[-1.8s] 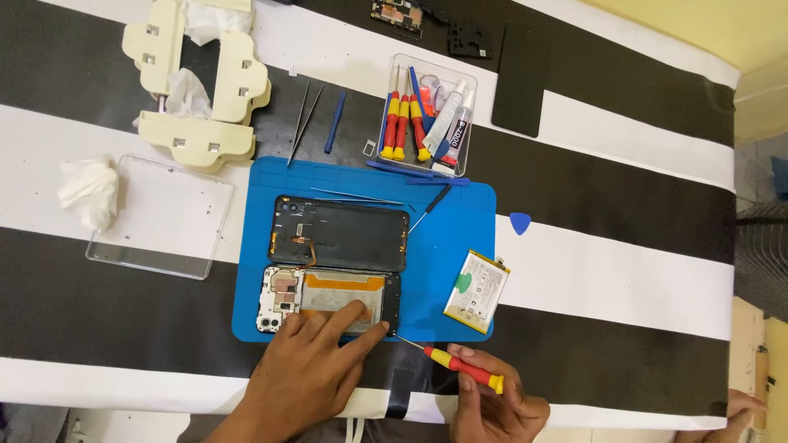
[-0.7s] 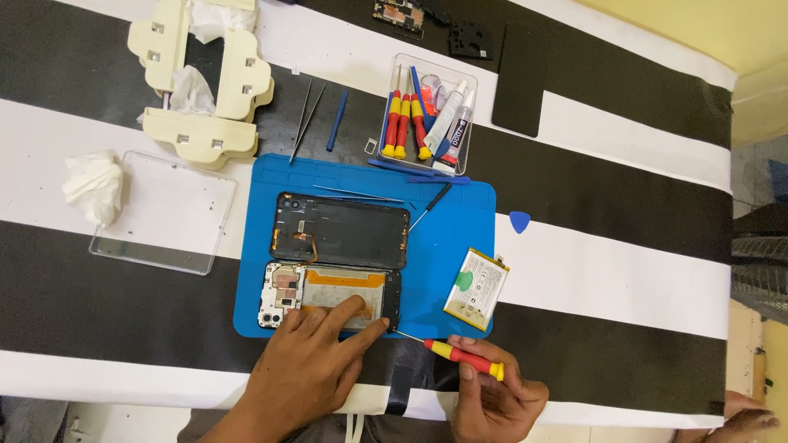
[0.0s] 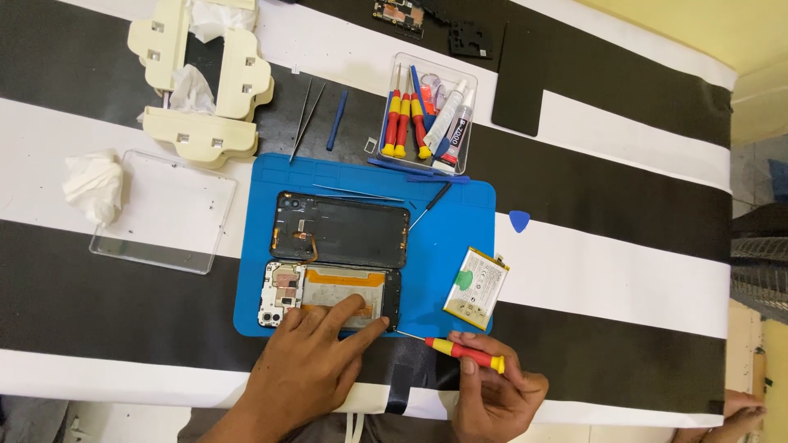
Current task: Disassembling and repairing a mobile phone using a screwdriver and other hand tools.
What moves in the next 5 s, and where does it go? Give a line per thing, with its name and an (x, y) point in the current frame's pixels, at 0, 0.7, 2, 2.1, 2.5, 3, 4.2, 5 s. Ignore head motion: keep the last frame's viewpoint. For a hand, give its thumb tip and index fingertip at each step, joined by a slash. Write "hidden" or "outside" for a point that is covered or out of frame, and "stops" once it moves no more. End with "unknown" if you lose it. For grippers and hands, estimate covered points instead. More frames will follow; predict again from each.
right hand: (468, 358)/(503, 372) (468, 356)/(503, 370) (472, 344)/(505, 343) (473, 343)/(505, 339) (474, 338)/(506, 337) (473, 339)/(503, 336) (471, 341)/(506, 340) (466, 359)/(503, 371)

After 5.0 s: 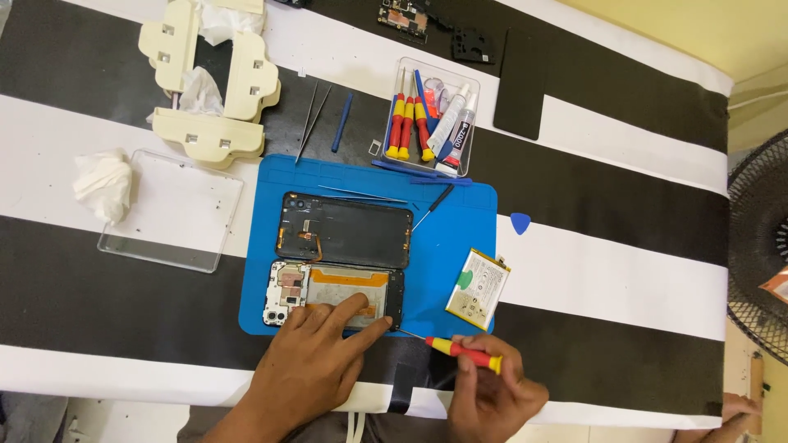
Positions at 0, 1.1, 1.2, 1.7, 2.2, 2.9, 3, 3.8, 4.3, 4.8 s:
red and yellow screwdriver: (453, 348) (421, 334) (417, 329) (430, 327) (431, 336) (429, 339) (425, 337) (437, 339) (438, 341) (433, 349)
right hand: (467, 359)/(504, 370) (410, 353)/(425, 327) (414, 351)/(419, 320) (424, 345)/(442, 317) (447, 334)/(423, 332) (414, 365)/(439, 335) (425, 353)/(430, 328) (422, 363)/(456, 328) (428, 361)/(440, 339) (421, 358)/(448, 349)

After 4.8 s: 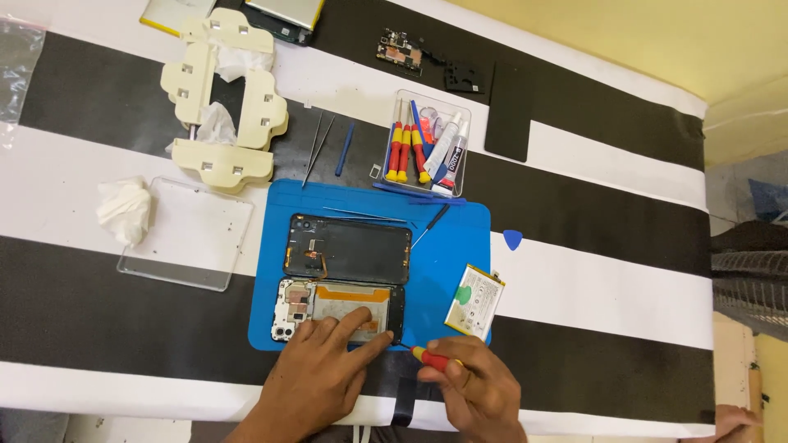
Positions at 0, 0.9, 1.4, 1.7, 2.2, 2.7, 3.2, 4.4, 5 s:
red and yellow screwdriver: (433, 359) (423, 370) (464, 341) (262, 205) (250, 192) (388, 255) (443, 314) stops
left hand: (364, 364)/(388, 333) (365, 360)/(388, 333) (366, 367)/(392, 335) (358, 363)/(386, 334) (380, 353)/(382, 339) (359, 370)/(388, 336) (361, 365)/(387, 333) stops
right hand: (422, 369)/(447, 359) (422, 372)/(426, 368) (511, 336)/(482, 324) (270, 209)/(283, 190) (250, 195)/(271, 172) (405, 263)/(434, 245) (455, 325)/(488, 318) (457, 319)/(486, 313) (453, 321)/(485, 309)

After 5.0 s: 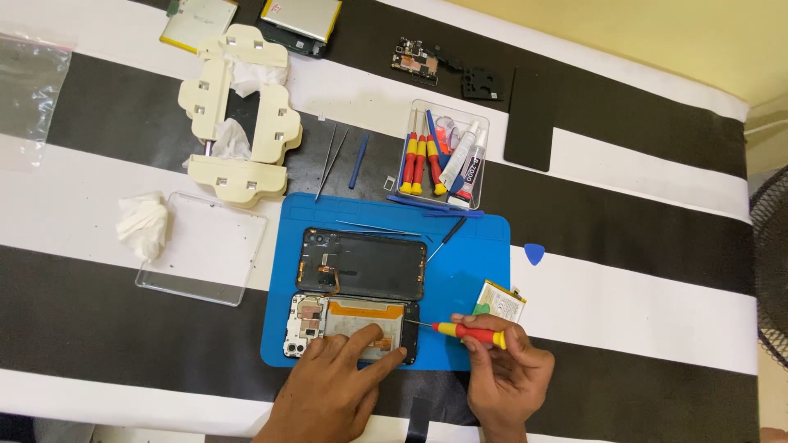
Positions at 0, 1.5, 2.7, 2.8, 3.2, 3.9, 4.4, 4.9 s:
red and yellow screwdriver: (457, 330) (424, 318) stops
right hand: (470, 343)/(504, 333) (415, 343)/(431, 310) (436, 324)/(429, 312) (429, 324)/(433, 305) (433, 323)/(430, 303) (439, 327)/(431, 316) (434, 321)/(434, 309) (423, 331)/(425, 310)

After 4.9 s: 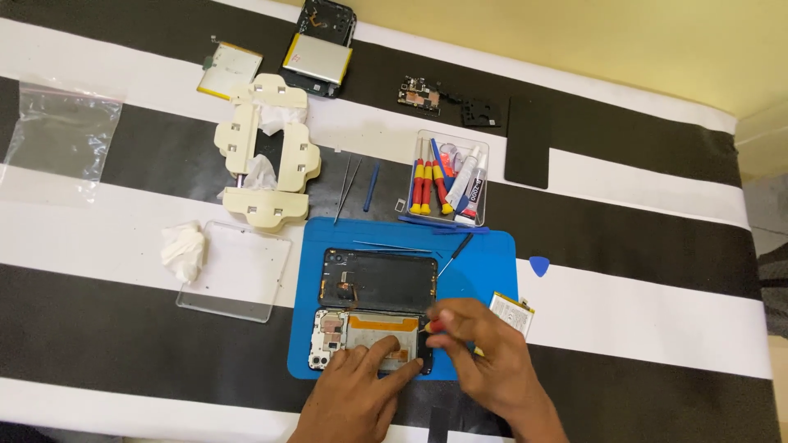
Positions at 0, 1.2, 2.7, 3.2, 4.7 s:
red and yellow screwdriver: (437, 326) (427, 296) (209, 253) (210, 253) (483, 330)
left hand: (394, 390)/(419, 361) (397, 392)/(420, 363) (404, 390)/(409, 343) (406, 389)/(412, 335) (394, 394)/(416, 361)
right hand: (437, 338)/(438, 316) (435, 304)/(457, 285) (207, 262)/(216, 238) (208, 263)/(218, 240) (498, 335)/(525, 322)

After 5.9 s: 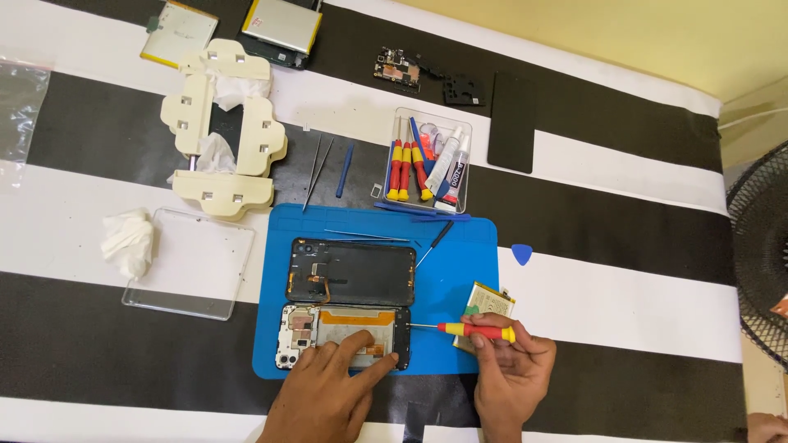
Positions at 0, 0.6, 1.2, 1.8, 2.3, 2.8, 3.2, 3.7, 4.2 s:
red and yellow screwdriver: (464, 330) (461, 330) (461, 328) (458, 334) (428, 332) (437, 312) (432, 322) stops
right hand: (478, 340)/(512, 328) (471, 339)/(507, 337) (472, 339)/(507, 334) (471, 346)/(503, 342) (436, 344)/(427, 330) (421, 327)/(458, 300) (434, 331)/(438, 313) (432, 331)/(439, 306) (442, 327)/(435, 331)

